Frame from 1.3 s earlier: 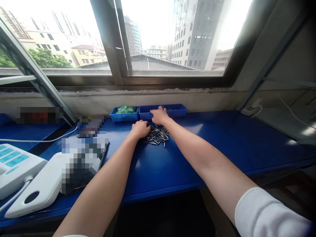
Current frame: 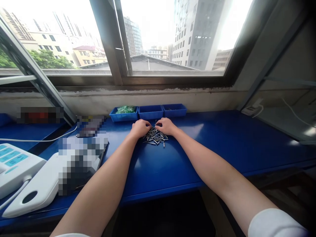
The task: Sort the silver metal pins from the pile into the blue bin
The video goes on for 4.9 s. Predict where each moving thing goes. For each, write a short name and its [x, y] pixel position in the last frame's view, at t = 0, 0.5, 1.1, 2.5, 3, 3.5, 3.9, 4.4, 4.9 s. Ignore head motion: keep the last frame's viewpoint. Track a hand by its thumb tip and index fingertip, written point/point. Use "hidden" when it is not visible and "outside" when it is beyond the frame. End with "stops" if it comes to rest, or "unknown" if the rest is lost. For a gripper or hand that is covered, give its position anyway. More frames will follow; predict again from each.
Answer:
left hand: [151, 126]/[151, 127] [152, 122]/[152, 124] [151, 119]/[151, 119] [149, 125]/[153, 125] [150, 126]/[153, 127] [151, 127]/[153, 128] [153, 126]/[154, 125] [152, 120]/[153, 121] [145, 122]/[146, 122]
right hand: [155, 126]/[156, 126] [155, 124]/[155, 126] [157, 117]/[155, 115] [155, 126]/[156, 127] [156, 127]/[155, 128] [155, 127]/[157, 128] [154, 124]/[156, 126] [155, 118]/[154, 119] [163, 115]/[162, 108]

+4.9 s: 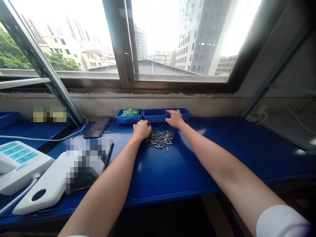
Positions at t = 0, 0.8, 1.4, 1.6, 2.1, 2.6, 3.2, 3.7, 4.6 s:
left hand: [150, 125]/[150, 125] [153, 127]/[153, 128] [156, 129]/[158, 128] [156, 129]/[158, 128] [156, 128]/[157, 127] [155, 123]/[156, 124] [153, 125]/[152, 123] [154, 128]/[154, 128] [158, 126]/[159, 126]
right hand: [167, 119]/[166, 112] [163, 121]/[162, 115] [164, 127]/[161, 126] [164, 127]/[160, 125] [163, 128]/[164, 129] [161, 123]/[160, 123] [172, 121]/[175, 113] [165, 124]/[165, 122] [160, 121]/[161, 126]

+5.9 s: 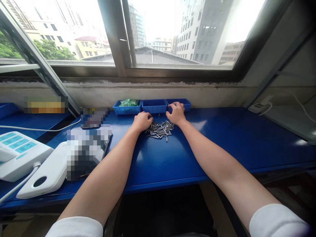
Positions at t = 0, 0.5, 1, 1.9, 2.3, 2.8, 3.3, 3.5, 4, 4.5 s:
left hand: [152, 118]/[152, 118] [150, 118]/[153, 117] [151, 119]/[155, 117] [159, 115]/[158, 114] [157, 113]/[156, 115] [150, 111]/[150, 110] [150, 116]/[151, 115] [147, 118]/[151, 116] [149, 118]/[152, 117] [151, 118]/[153, 117]
right hand: [167, 113]/[168, 107] [157, 122]/[157, 123] [158, 121]/[160, 120] [158, 110]/[161, 111] [159, 108]/[161, 112] [169, 108]/[170, 103] [167, 112]/[169, 106] [156, 121]/[158, 117] [158, 121]/[158, 121] [157, 118]/[161, 120]

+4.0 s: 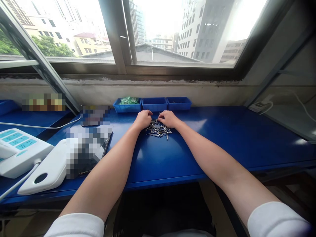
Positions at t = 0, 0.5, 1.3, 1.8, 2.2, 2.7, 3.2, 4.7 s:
silver metal pin: hidden hidden [158, 111] [169, 103] [174, 106] [179, 110] [185, 114] hidden
left hand: [149, 116]/[152, 115] [151, 116]/[154, 115] [156, 113]/[157, 115] [152, 110]/[151, 108] [151, 112]/[150, 110] [152, 115]/[152, 114] [148, 115]/[152, 115] [150, 116]/[152, 116]
right hand: [158, 119]/[158, 120] [157, 116]/[161, 118] [160, 107]/[160, 109] [170, 102]/[168, 102] [175, 106]/[181, 99] [168, 110]/[171, 104] [158, 121]/[157, 119] [176, 110]/[176, 110]

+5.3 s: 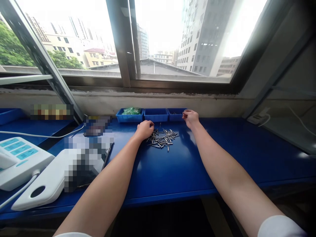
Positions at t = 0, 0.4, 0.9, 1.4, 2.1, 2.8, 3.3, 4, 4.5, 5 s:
silver metal pin: [184, 114] [179, 108] hidden hidden hidden hidden hidden hidden hidden hidden
silver metal pin: hidden hidden hidden hidden [158, 123] [159, 123] [167, 113] hidden hidden hidden
right hand: [184, 112]/[185, 111] [180, 111]/[178, 109] [167, 118]/[165, 117] [157, 124]/[162, 124] [159, 123]/[158, 124] [161, 123]/[161, 124] [169, 118]/[168, 114] [172, 121]/[174, 114] [161, 130]/[163, 130] [160, 125]/[161, 128]

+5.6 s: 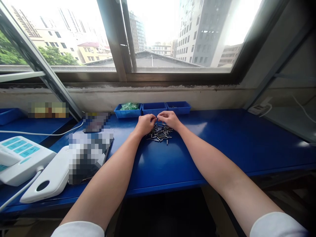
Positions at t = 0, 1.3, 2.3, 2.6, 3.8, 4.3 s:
pile of silver metal pins: [160, 132] [160, 132] [158, 126] [158, 126] [161, 125] [161, 125]
left hand: [157, 119]/[158, 120] [152, 119]/[153, 120] [158, 119]/[158, 121] [156, 118]/[157, 121] [154, 116]/[156, 117] [151, 117]/[151, 115]
right hand: [157, 116]/[157, 118] [162, 127]/[165, 116] [152, 131]/[154, 125] [154, 126]/[155, 126] [158, 115]/[157, 116] [167, 111]/[169, 104]

